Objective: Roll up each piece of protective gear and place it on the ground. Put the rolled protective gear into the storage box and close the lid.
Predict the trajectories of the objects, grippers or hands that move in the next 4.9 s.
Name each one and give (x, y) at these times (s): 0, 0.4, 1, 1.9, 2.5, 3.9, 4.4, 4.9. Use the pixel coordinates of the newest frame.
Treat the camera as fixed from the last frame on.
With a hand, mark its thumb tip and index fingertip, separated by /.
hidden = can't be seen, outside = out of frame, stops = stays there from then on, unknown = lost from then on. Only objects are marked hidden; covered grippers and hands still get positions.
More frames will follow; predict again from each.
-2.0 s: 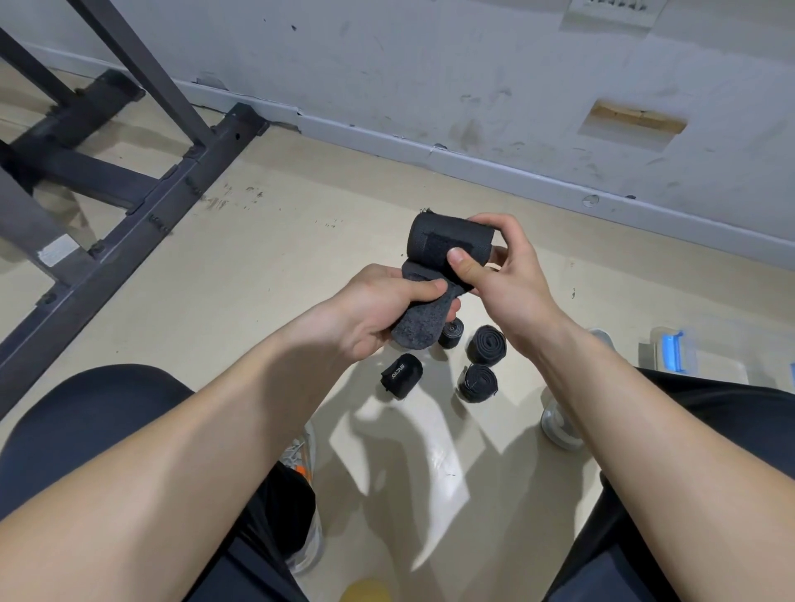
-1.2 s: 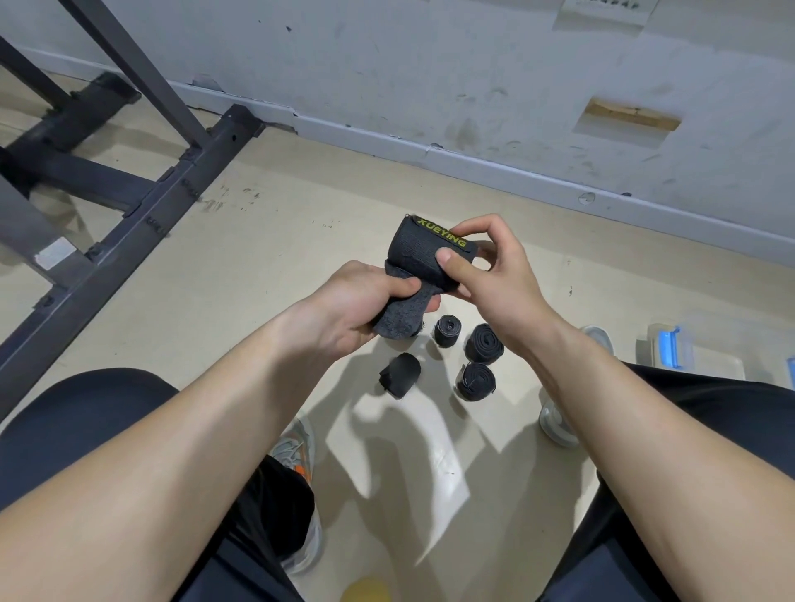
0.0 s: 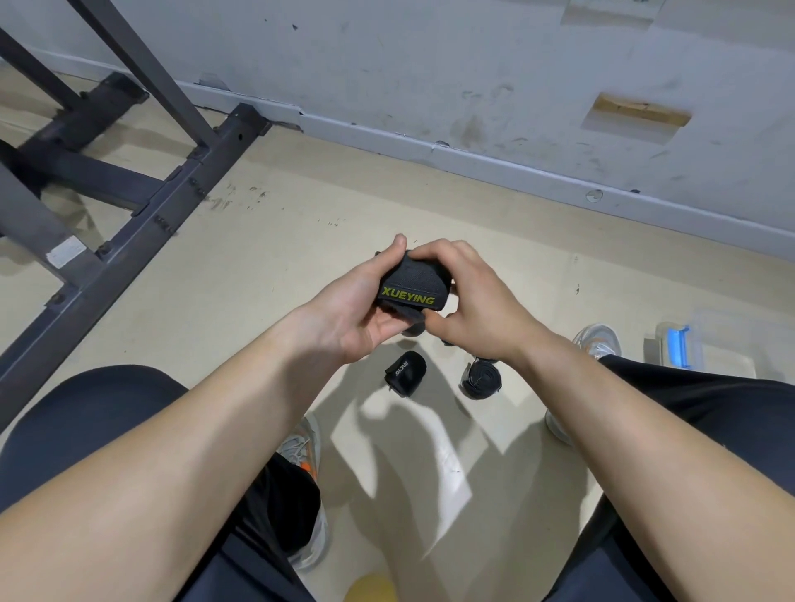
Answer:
black wrap with yellow lettering: (415, 283) (416, 271) (409, 280) (420, 268) (381, 314) (371, 351) (382, 341) (551, 337)
black rolled wrap with white logo: (405, 372) (405, 372) (405, 372) (405, 372) (405, 372) (403, 352) (414, 358) (565, 349)
left hand: (409, 240)/(424, 273) (418, 256)/(428, 270) (415, 262)/(423, 268) (431, 271)/(415, 246) (407, 304)/(382, 250) (378, 370)/(361, 351) (389, 358)/(370, 338) (528, 353)/(521, 303)
right hand: (428, 314)/(408, 259) (430, 262)/(425, 261) (414, 302)/(425, 263) (423, 298)/(429, 254) (397, 321)/(400, 281) (408, 377)/(398, 369) (407, 370)/(409, 337) (537, 354)/(560, 320)

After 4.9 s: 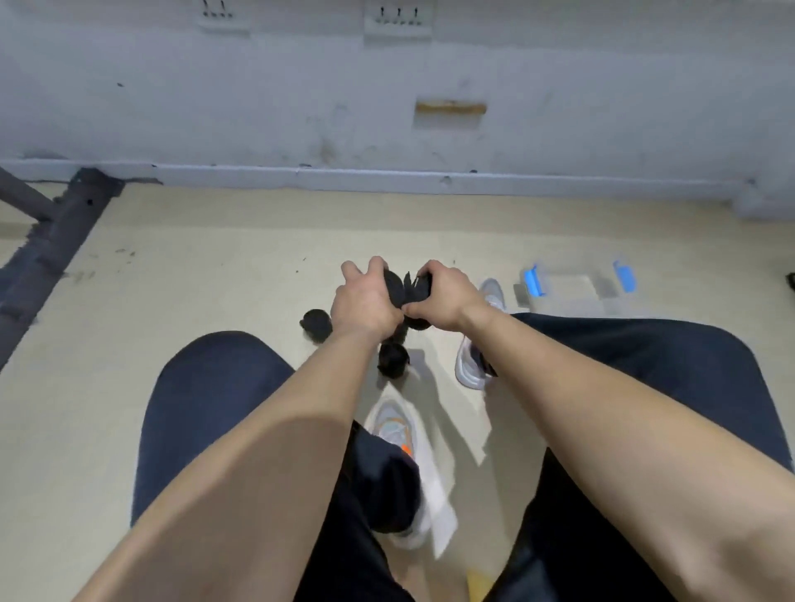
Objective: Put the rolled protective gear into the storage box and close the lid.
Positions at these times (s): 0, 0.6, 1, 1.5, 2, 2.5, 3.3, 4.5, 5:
black wrap with yellow lettering: (393, 288) (549, 288) (562, 260) (555, 271) (554, 270) (551, 271) (546, 264) stops
black rolled wrap with white logo: (419, 299) (576, 308) (591, 269) (571, 262) (567, 265) stops
small dark rolled strap: (356, 324) (356, 324) (356, 324) (356, 324) (356, 324) (356, 324) (356, 324) (378, 287) (542, 263)
black rolled wrap: (393, 360) (393, 360) (393, 360) (393, 360) (393, 360) (393, 360) (393, 360) (436, 325) (590, 271)
left hand: (398, 313)/(382, 275) (547, 305)/(546, 275) (571, 266)/(553, 244) (549, 266)/(549, 252) (532, 273)/(543, 266) (535, 280)/(539, 270) (408, 325)/(415, 326) (381, 296)/(371, 278) (545, 272)/(540, 249)
right hand: (404, 311)/(417, 280) (566, 322)/(571, 293) (579, 267)/(597, 257) (566, 267)/(578, 248) (564, 273)/(580, 257) (574, 275)/(583, 258) (442, 302)/(443, 287) (425, 332)/(448, 323) (574, 278)/(598, 270)

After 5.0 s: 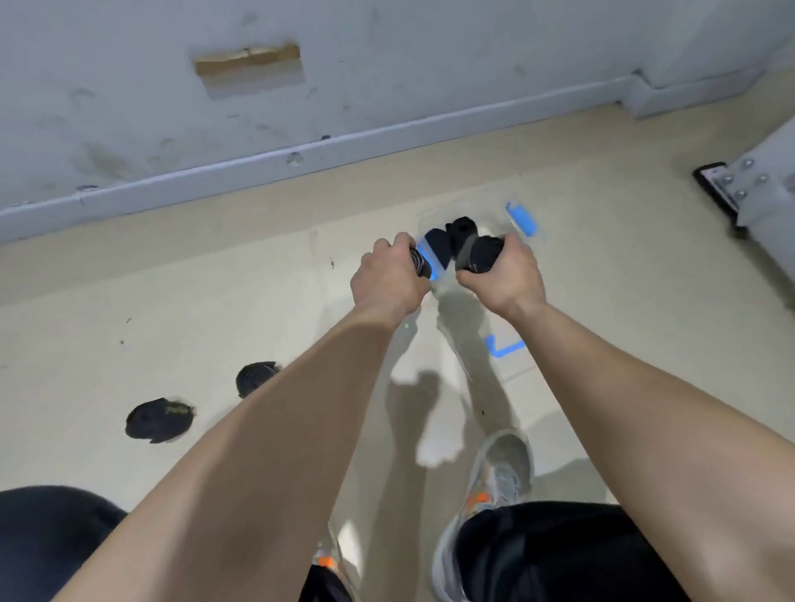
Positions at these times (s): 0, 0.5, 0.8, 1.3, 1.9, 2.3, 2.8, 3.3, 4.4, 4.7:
small dark rolled strap: (419, 262) (461, 267) (457, 267) stops
thick black rolled wrap: (257, 379) (257, 379) (257, 379) (257, 379) (261, 386) (261, 386) (302, 360) (482, 235) (499, 245) (505, 246)
black rolled wrap: (482, 253) (492, 235) (469, 276) (469, 265) (478, 262) stops
black wrap with yellow lettering: (159, 420) (159, 420) (159, 420) (159, 420) (159, 420) (159, 420) (228, 348) (424, 226) (499, 224) (496, 220)
left hand: (422, 277)/(409, 245) (457, 263)/(452, 251) (451, 269)/(448, 255) (435, 265)/(436, 255) (242, 414)/(242, 402) (170, 424)/(141, 388) (221, 366)/(220, 338) (420, 242)/(424, 209) (479, 227)/(489, 213) (473, 240)/(482, 237)
right hand: (461, 275)/(490, 253) (491, 248)/(495, 224) (466, 273)/(483, 258) (473, 256)/(482, 247) (278, 382)/(282, 355) (247, 412)/(236, 357) (292, 372)/(285, 342) (478, 246)/(484, 211) (497, 250)/(517, 249) (530, 252)/(527, 245)

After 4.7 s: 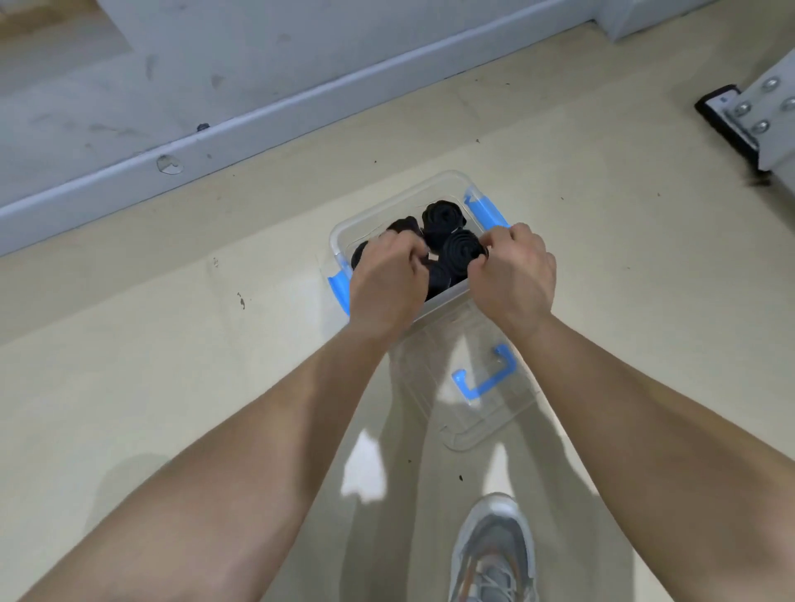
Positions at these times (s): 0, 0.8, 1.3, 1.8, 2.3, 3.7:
clear lid with blue handle: (476, 370) (477, 366) (447, 392) (401, 340) (417, 241) (180, 440)
clear storage box with blue latches: (420, 248) (420, 248) (420, 248) (420, 248) (420, 248) (204, 444)
left hand: (409, 261)/(423, 254) (425, 395)/(429, 399) (349, 431)/(362, 434) (291, 395)/(288, 389) (366, 274)/(350, 281) (55, 506)/(73, 509)
right hand: (495, 264)/(490, 251) (511, 346)/(552, 324) (559, 361)/(538, 363) (495, 299)/(488, 282) (503, 220)/(495, 192) (258, 435)/(276, 421)

